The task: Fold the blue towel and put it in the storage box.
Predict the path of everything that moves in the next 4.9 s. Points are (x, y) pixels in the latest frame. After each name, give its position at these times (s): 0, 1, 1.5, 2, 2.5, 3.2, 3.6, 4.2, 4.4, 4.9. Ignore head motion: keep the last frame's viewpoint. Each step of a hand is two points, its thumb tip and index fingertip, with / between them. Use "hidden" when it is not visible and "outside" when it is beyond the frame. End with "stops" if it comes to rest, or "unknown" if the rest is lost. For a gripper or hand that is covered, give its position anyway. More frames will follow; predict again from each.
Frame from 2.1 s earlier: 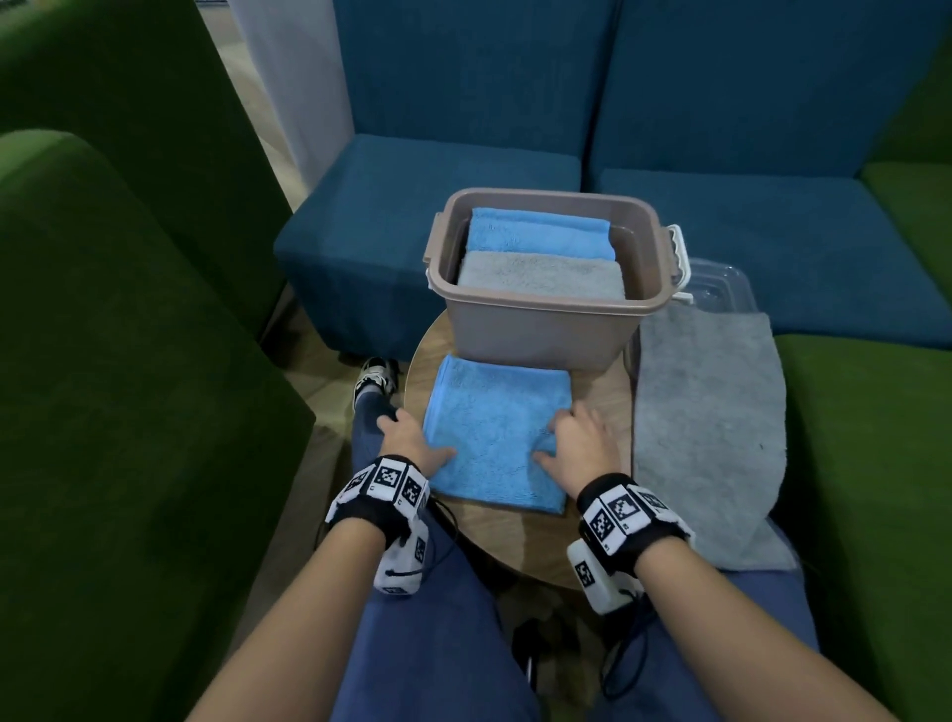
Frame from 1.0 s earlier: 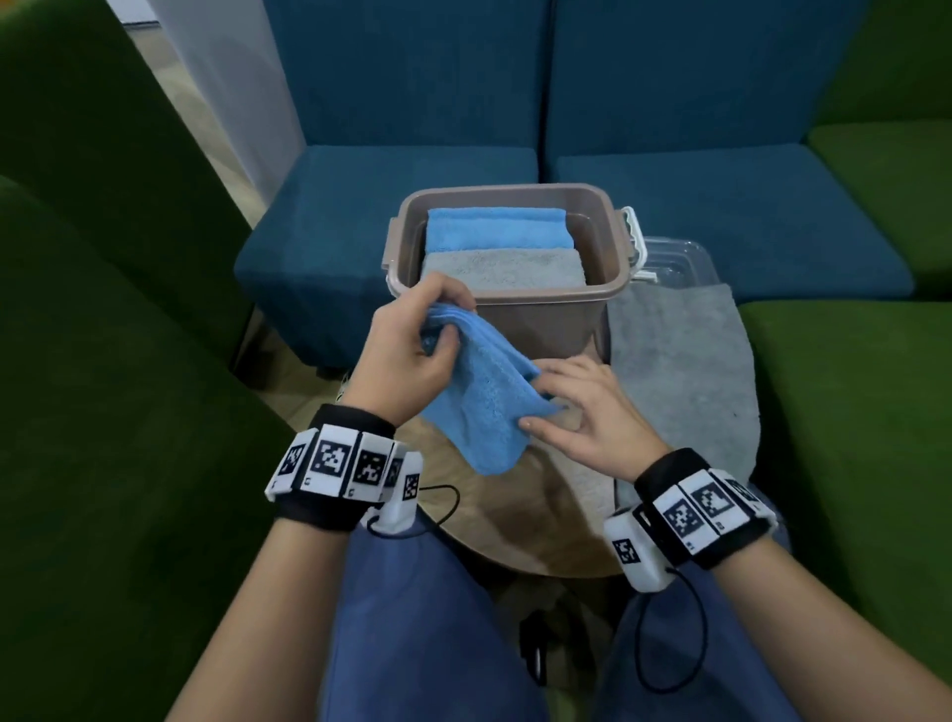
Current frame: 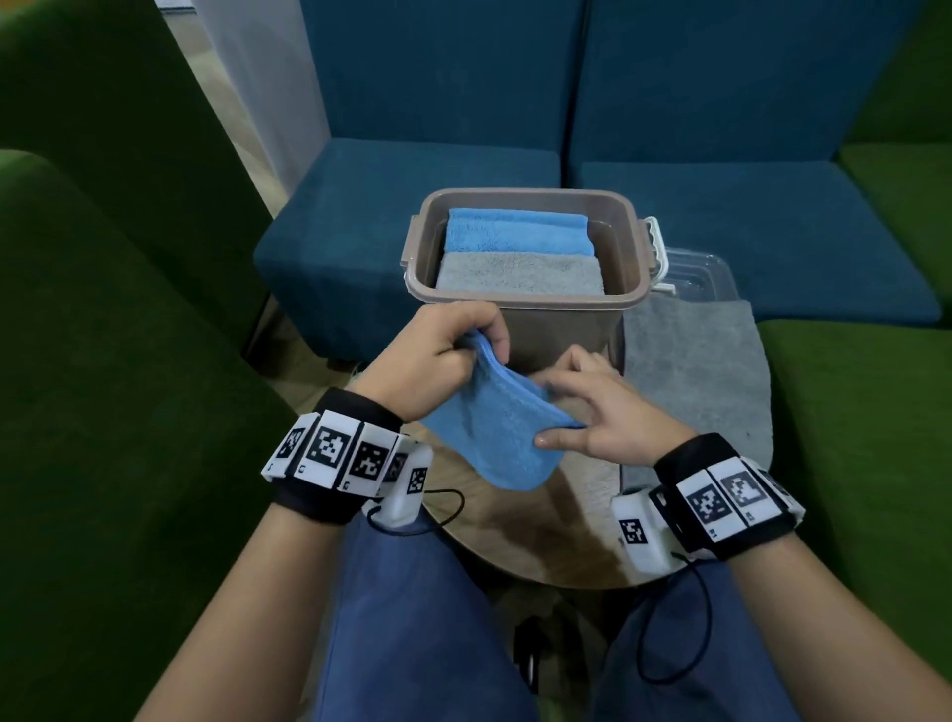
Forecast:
blue towel: (498, 420) (516, 404) (500, 465) (502, 460) (498, 467) (502, 469) (491, 468) (516, 474) (555, 434) (648, 181)
left hand: (460, 364)/(495, 362) (436, 396)/(445, 395) (430, 437)/(424, 433) (430, 433)/(425, 430) (427, 439)/(420, 423) (474, 521)/(462, 418) (486, 486)/(469, 415) (492, 480)/(477, 437) (521, 424)/(545, 384) (589, 293)/(562, 264)
right hand: (533, 439)/(516, 390) (591, 426)/(569, 406) (561, 430)/(562, 440) (482, 454)/(460, 406) (537, 449)/(536, 410) (537, 451)/(533, 414) (498, 453)/(493, 401) (534, 493)/(545, 435) (536, 450)/(545, 410) (658, 202)/(688, 92)

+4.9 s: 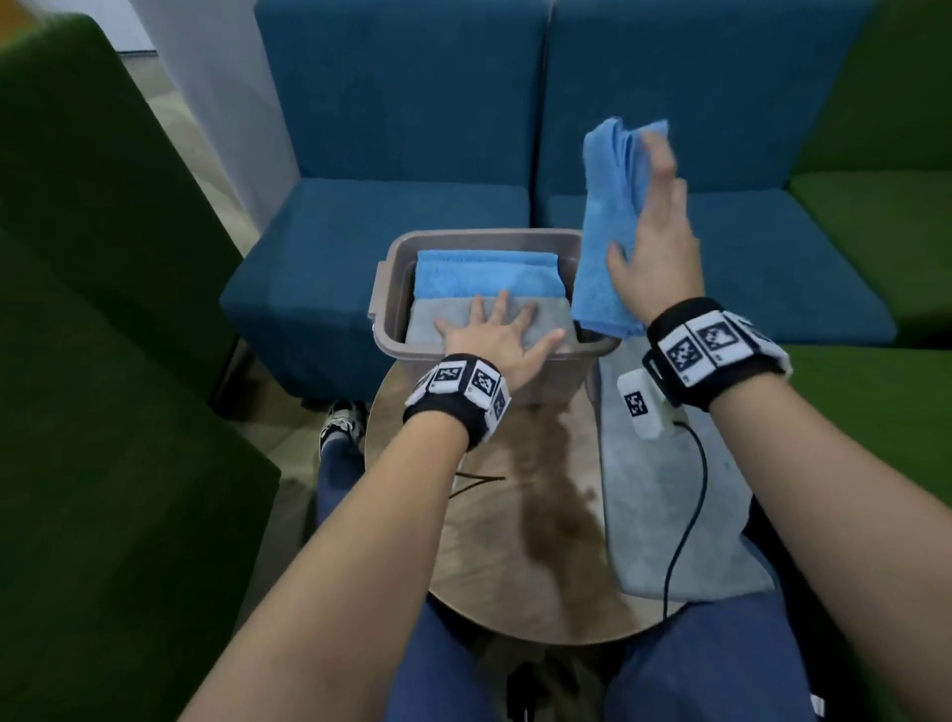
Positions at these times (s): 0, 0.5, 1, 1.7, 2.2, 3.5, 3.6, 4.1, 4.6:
blue towel: (613, 226) (566, 273) (561, 304) (580, 342) (576, 327) (556, 330) (556, 332) (559, 337) (566, 342)
taupe plastic storage box: (494, 313) (496, 319) (493, 343) (483, 381) stops
left hand: (563, 335)/(534, 304) (508, 395)/(530, 326) (522, 417)/(539, 350) (532, 340)/(536, 338) (477, 367)/(498, 349) (531, 345)/(530, 341) (532, 351)/(539, 336) (525, 357)/(547, 348) (566, 321)/(545, 324)
right hand: (624, 246)/(645, 143) (578, 323)/(575, 284) (575, 354)/(561, 292) (580, 384)/(592, 352) (590, 394)/(592, 358) (581, 374)/(538, 330) (573, 387)/(543, 341) (571, 400)/(564, 361) (587, 384)/(593, 397)

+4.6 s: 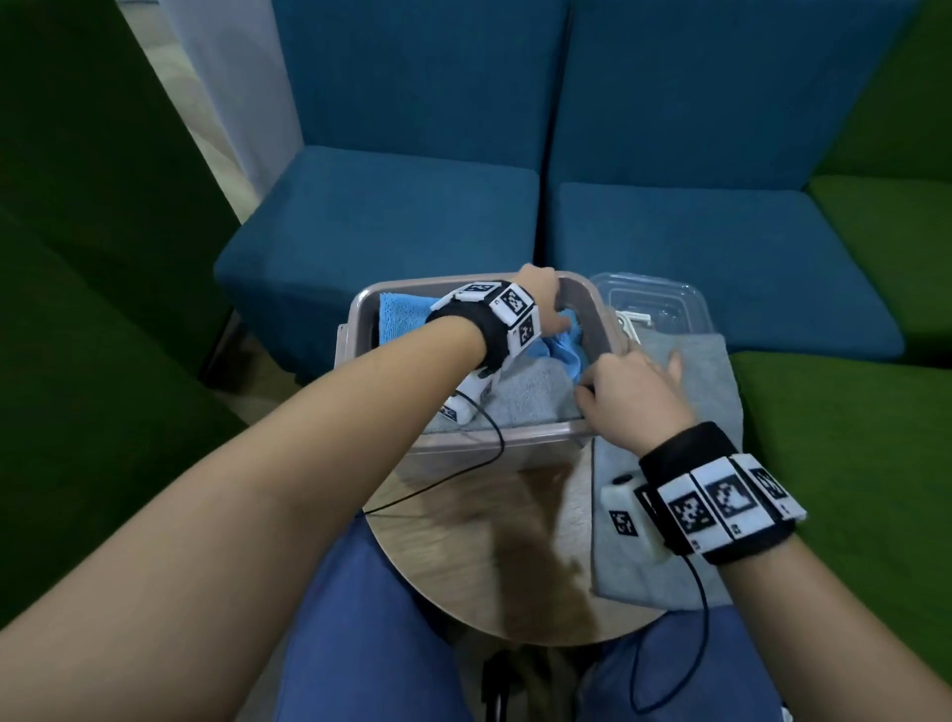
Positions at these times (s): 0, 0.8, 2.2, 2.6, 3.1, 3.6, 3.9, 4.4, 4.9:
blue towel: (567, 348) (570, 348) (572, 358) (564, 280) stops
gray towel: (662, 473) (662, 473) (662, 473) (662, 473) (662, 473) (677, 450) (659, 445) (620, 503) (620, 503)
taupe plastic storage box: (476, 375) (480, 376) (482, 374) (499, 344) (498, 305) stops
left hand: (568, 318)/(545, 319) (557, 292)/(543, 291) (549, 326)/(555, 334) (474, 310)/(492, 313) (473, 309)/(461, 330) (474, 360)/(488, 326) (541, 484)/(536, 458) (446, 246)/(449, 237) (457, 310)/(422, 280)
right hand: (585, 386)/(590, 400) (584, 389)/(596, 410) (603, 424)/(590, 417) (601, 393)/(592, 380) (578, 356)/(574, 335) (589, 462)/(609, 465) (578, 452)/(587, 464) (557, 306)/(549, 314) (510, 328)/(512, 289)

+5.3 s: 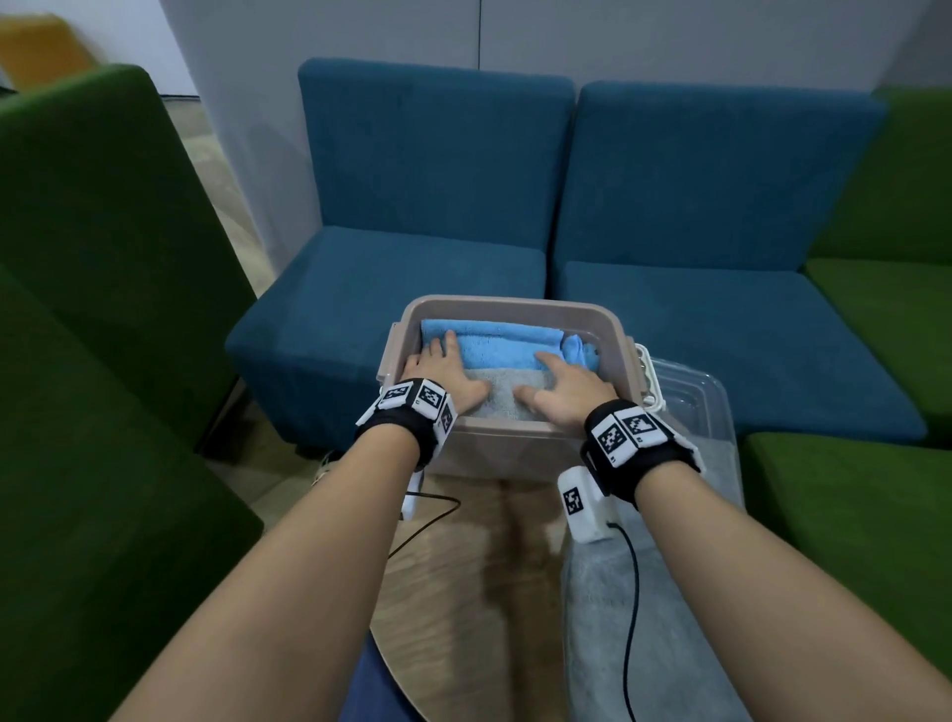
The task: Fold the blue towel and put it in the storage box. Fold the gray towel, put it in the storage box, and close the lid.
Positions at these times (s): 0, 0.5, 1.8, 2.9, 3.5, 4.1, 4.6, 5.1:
gray towel: (647, 603) (647, 603) (647, 603) (582, 559) (542, 493) (507, 511) (534, 573) (518, 572)
left hand: (482, 382)/(447, 330) (490, 380)/(451, 335) (482, 372)/(462, 383) (543, 508)/(545, 504) (365, 436)/(371, 436) (316, 436)/(324, 430) (337, 459)/(342, 429) (513, 596)/(498, 528)
right hand: (519, 389)/(539, 353) (540, 384)/(559, 368) (596, 392)/(584, 364) (685, 485)/(670, 474) (717, 453)/(712, 448) (699, 484)/(695, 473) (713, 482)/(704, 469) (503, 613)/(510, 543)

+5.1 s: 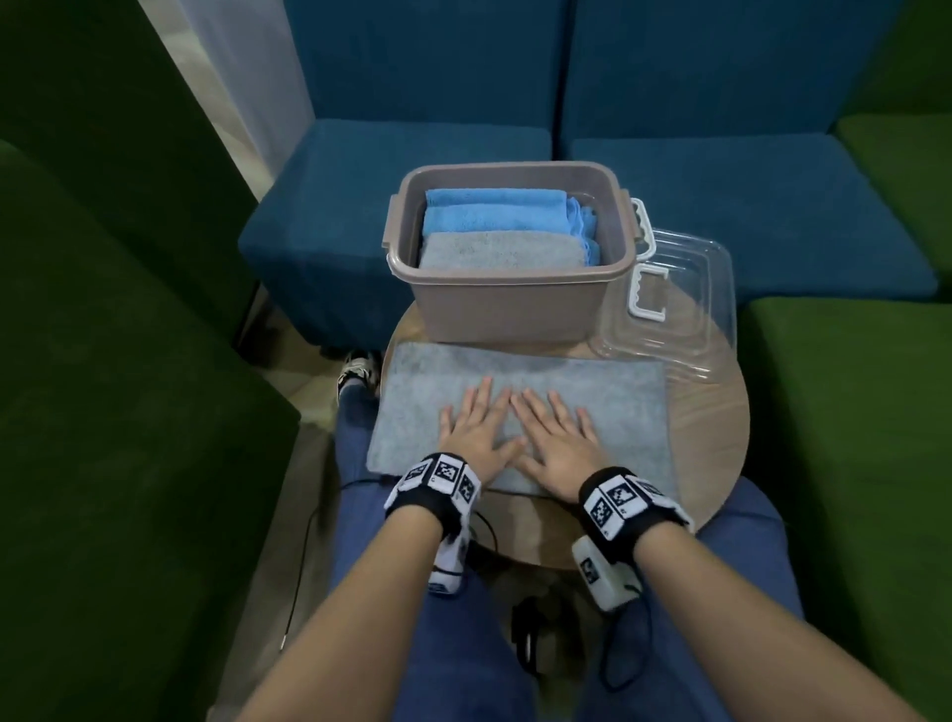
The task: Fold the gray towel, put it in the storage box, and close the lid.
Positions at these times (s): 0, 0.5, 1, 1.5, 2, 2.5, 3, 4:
gray towel: (524, 421) (527, 423) (533, 425) (526, 422) (580, 420) (605, 427) stops
left hand: (519, 438)/(504, 386) (460, 452)/(397, 375) (454, 449)/(385, 375) (448, 445)/(362, 389) (580, 416)/(569, 367) (587, 511)/(581, 403) (580, 523)/(571, 409) (548, 478)/(565, 418)
right hand: (511, 450)/(516, 397) (596, 462)/(609, 394) (460, 458)/(462, 410) (577, 487)/(604, 393) (619, 356)/(594, 377) (651, 413)/(651, 388) (658, 407)/(670, 404) (625, 510)/(602, 419)

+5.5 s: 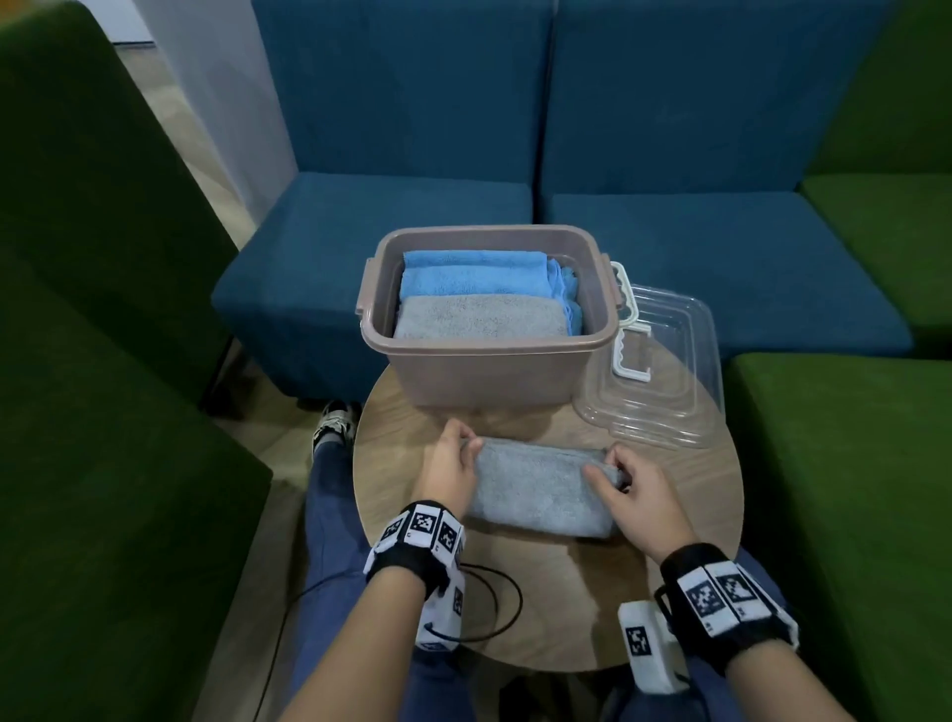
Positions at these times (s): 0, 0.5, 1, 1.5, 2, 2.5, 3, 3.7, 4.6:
gray towel: (538, 487) (532, 478) (531, 479) (536, 482) (521, 482) (523, 476) (501, 282) (482, 320) (496, 321)
left hand: (473, 436)/(473, 444) (471, 428)/(458, 438) (472, 427)/(458, 439) (536, 470)/(529, 431) (499, 463)/(481, 422) (475, 458)/(461, 437) (420, 252)/(417, 245) (447, 318)/(409, 280) (473, 321)/(436, 296)
right hand: (586, 470)/(608, 486) (580, 438)/(595, 437) (521, 482)/(518, 436) (550, 473)/(551, 434) (523, 479)/(520, 435) (562, 478)/(579, 450) (572, 270)/(571, 252) (513, 332)/(523, 316) (500, 357)/(524, 296)

